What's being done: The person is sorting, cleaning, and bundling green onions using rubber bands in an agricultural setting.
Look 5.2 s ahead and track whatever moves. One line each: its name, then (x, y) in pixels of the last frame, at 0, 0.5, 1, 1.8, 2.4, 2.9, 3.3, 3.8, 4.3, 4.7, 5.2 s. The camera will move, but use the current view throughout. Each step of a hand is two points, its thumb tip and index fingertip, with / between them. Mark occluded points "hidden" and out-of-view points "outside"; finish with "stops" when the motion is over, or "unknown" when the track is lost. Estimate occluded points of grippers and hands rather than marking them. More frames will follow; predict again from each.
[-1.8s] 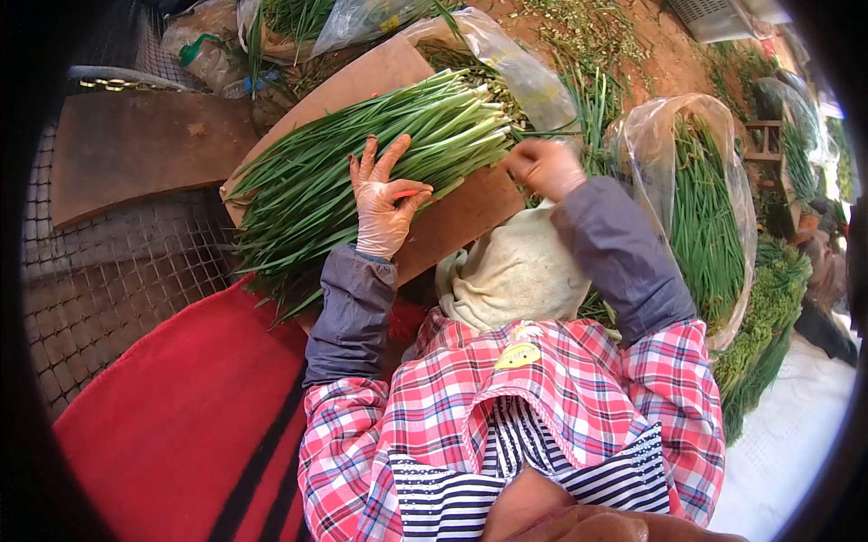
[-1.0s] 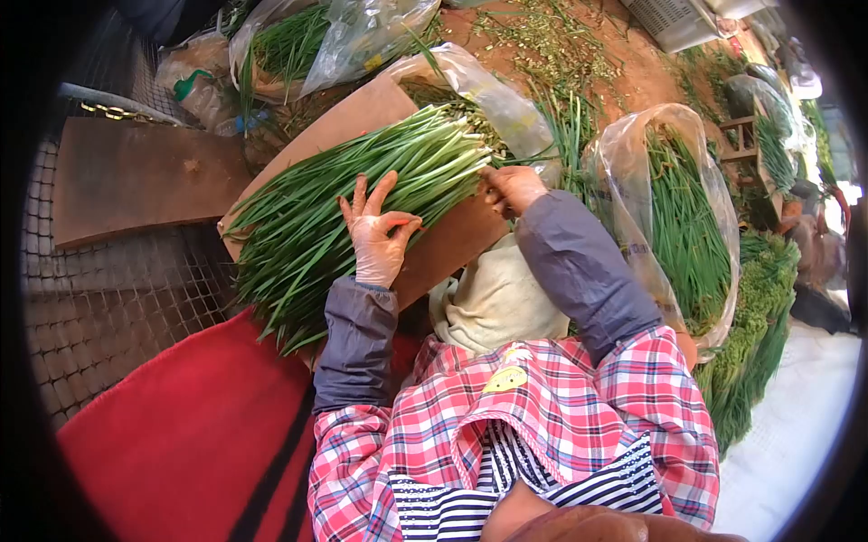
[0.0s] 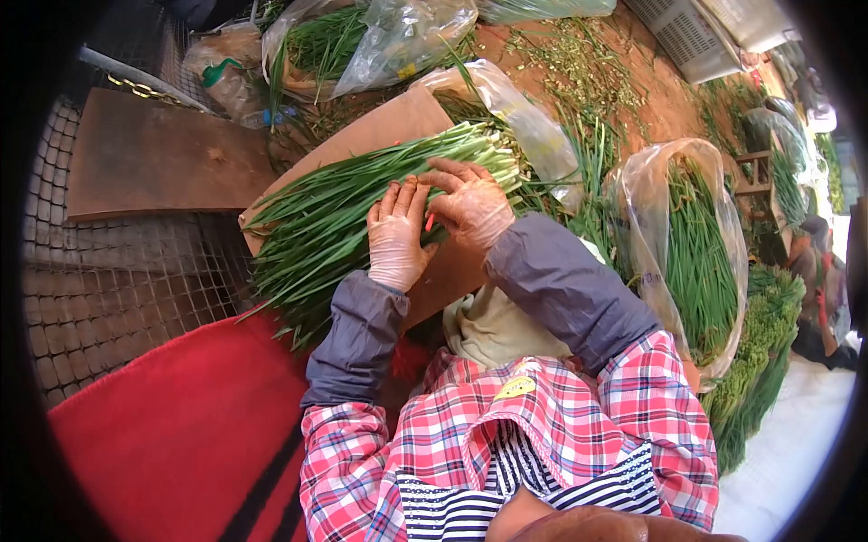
bunch of green onions: (380, 206) (393, 202) (419, 200) (408, 222) (415, 231) (412, 246) (413, 243) (419, 238) (430, 231) (412, 237) (409, 241)
red tie string: (430, 221) (433, 208) (435, 211) (453, 229) (456, 240) stops
left hand: (431, 246)/(425, 185) (411, 153)/(411, 139) (441, 146)/(441, 137) (432, 185)/(428, 177) (434, 187)/(433, 182) (426, 194)/(423, 191) (399, 181)/(387, 179) (406, 179)/(397, 175) (416, 175)/(411, 167) (420, 177)/(416, 176) (424, 181)/(423, 178)
right hand: (438, 219)/(437, 214) (437, 211)/(444, 203) (440, 214)/(440, 203) (458, 224)/(455, 217) (463, 241)/(459, 233) (458, 243)/(455, 235) (454, 239)/(450, 229) (455, 240)/(450, 229) (459, 230)/(457, 223) (456, 236)/(453, 225) unknown

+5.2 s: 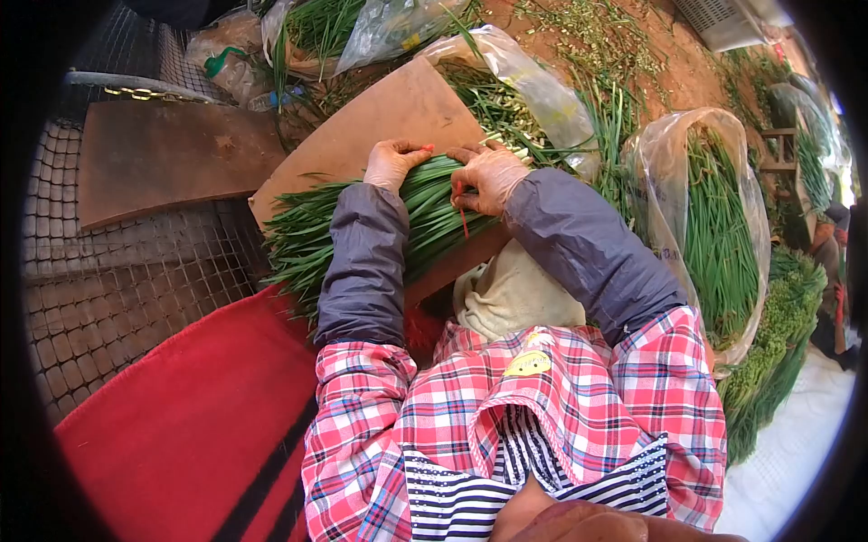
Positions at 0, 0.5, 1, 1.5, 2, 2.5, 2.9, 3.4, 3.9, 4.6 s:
bunch of green onions: (412, 214) (414, 213) (405, 215) (425, 219) (428, 225) (431, 227) (429, 224) (427, 218) (399, 213) (411, 214)
red tie string: (460, 210) (460, 213) (466, 227) (476, 193) (490, 197) (489, 195) (484, 197) (478, 209) (442, 189) (439, 206)
left hand: (429, 152)/(429, 149) (430, 140)/(425, 140) (439, 151)/(433, 152) (458, 159)/(453, 156) (470, 165)/(468, 161) (476, 179)/(477, 171) (470, 169)/(470, 164) (465, 184)/(461, 183) (459, 217)/(454, 217) (434, 229)/(432, 230)

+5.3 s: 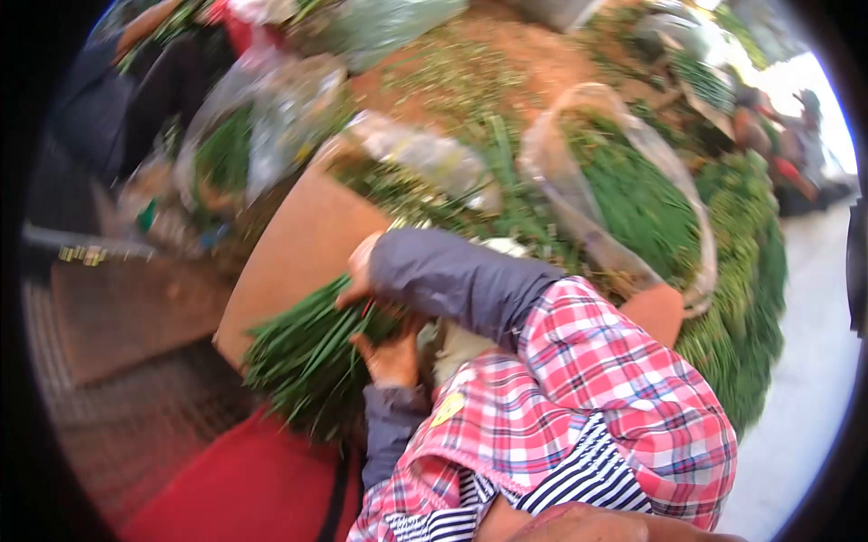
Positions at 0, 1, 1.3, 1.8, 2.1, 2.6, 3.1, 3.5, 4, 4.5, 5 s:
bunch of green onions: (339, 339) (254, 263) (261, 293) (313, 192) (357, 260) (363, 266) (355, 260) (354, 263) (342, 261) (350, 242) (353, 245)
red tie string: hidden hidden hidden (335, 320) (340, 314) (343, 315) (345, 315) (337, 330) (314, 303) (347, 323) hidden
left hand: (352, 339)/(374, 306) (280, 299)/(279, 284) (323, 302)/(338, 282) (282, 254)/(297, 237) (312, 294)/(297, 279) (346, 345)/(302, 304) (353, 333)/(306, 278) (328, 310)/(303, 286) (324, 299)/(291, 274) (337, 317)/(298, 281) (325, 305)/(307, 284)
right hand: (345, 304)/(377, 284) (369, 323)/(340, 243) (365, 338)/(327, 249) (340, 298)/(325, 271) (395, 321)/(387, 330) (364, 322)/(372, 330) (365, 336)/(363, 340) (342, 341)/(342, 346) (328, 308)/(322, 312) (350, 312)/(347, 319) (346, 330)/(339, 331)

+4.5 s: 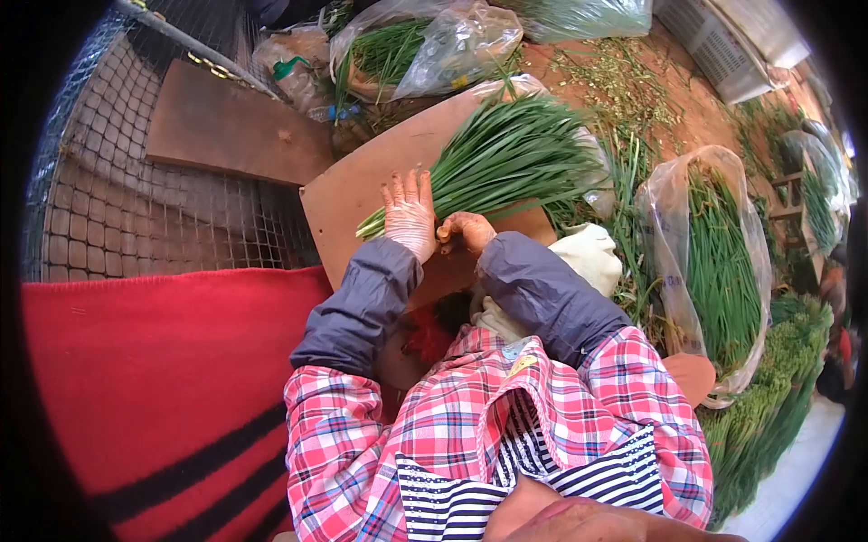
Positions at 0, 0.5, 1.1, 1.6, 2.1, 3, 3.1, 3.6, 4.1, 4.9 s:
bunch of green onions: (481, 165) (482, 170) (494, 166) (490, 171) (495, 172) (467, 162) (447, 156) (405, 228) (400, 226) (442, 201)
red tie string: (438, 233) hidden hidden (457, 224) (464, 235) (423, 215) (418, 220) (429, 226) (428, 222) hidden
left hand: (432, 223)/(419, 171) (426, 209)/(420, 182) (486, 179)/(466, 138) (474, 157)/(454, 144) (482, 163)/(462, 148) (451, 164)/(432, 137) (428, 153)/(425, 143) (433, 257)/(455, 271) (402, 231)/(380, 195) (451, 215)/(449, 165)
right hand: (448, 224)/(442, 229) (439, 235)/(430, 234) (500, 211)/(499, 182) (517, 181)/(523, 175) (532, 174)/(539, 172) (634, 287)/(640, 266) (636, 292)/(641, 273) (632, 223)/(629, 223) (624, 255)/(621, 250) (641, 298)/(637, 290)

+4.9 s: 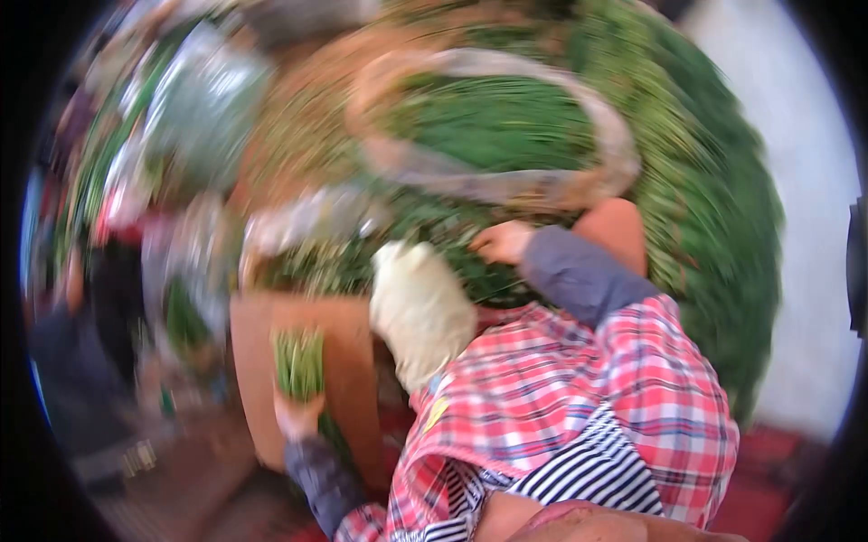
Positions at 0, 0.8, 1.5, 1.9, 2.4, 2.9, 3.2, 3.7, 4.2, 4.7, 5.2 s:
bunch of green onions: (306, 400) (550, 49) (712, 185) (692, 214) (703, 231) (738, 161) (703, 174) (665, 120) stops
red tie string: hidden (455, 13) (722, 137) (709, 161) (722, 179) (747, 174) (681, 167) hidden hidden hidden hidden
left hand: (322, 396)/(281, 376) (527, 83)/outside (486, 206)/(468, 161) (708, 222)/(726, 181) (798, 287)/(803, 254) (679, 229)/(682, 203) (614, 230)/(619, 199) (385, 355)/(391, 358) (453, 460)/(449, 453) (460, 436)/(457, 434) (450, 435)/(449, 432)
right hand: (484, 254)/(477, 248) (577, 201)/(552, 54) (717, 186)/(742, 167) (712, 193)/(730, 198) (711, 211)/(722, 208) (749, 194)/(757, 159) (693, 198)/(701, 161) (645, 163)/(645, 166) (544, 281)/(532, 271) (546, 304)/(539, 294) (527, 299)/(521, 287)

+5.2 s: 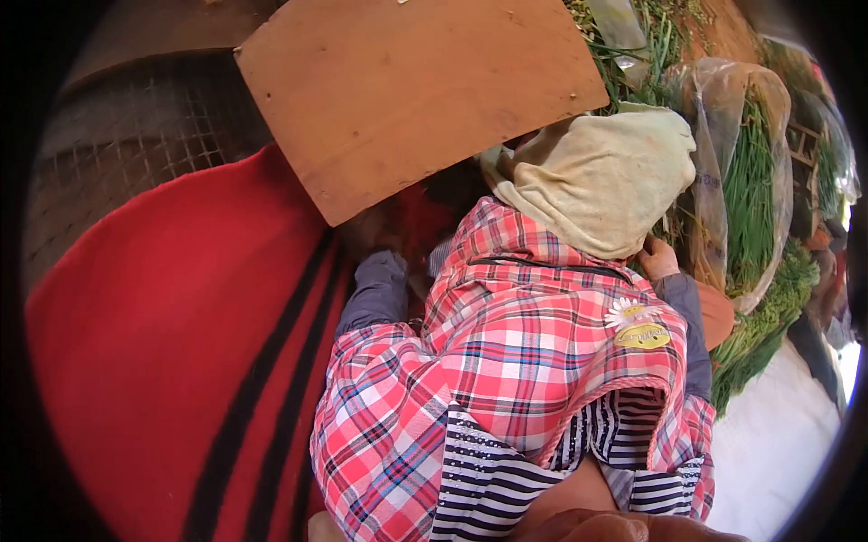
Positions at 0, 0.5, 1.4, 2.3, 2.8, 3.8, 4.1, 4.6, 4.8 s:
red tie string: hidden hidden hidden (416, 140) (426, 79) (458, 82) (675, 139) (733, 252) (728, 269)
left hand: (405, 232)/(403, 229) (403, 240)/(401, 237) (397, 236)/(397, 237) (398, 98)/(409, 92) (399, 26)/(428, 25) outside (672, 146)/(671, 150) (724, 255)/(721, 251) (728, 274)/(739, 264)
right hand: (637, 248)/(638, 235) (625, 260)/(626, 251) (623, 254)/(629, 246) (618, 250)/(614, 240) (624, 267)/(621, 255) (710, 230)/(703, 218) (703, 172)/(680, 139) (768, 246)/(763, 220) (765, 253)/(757, 225)

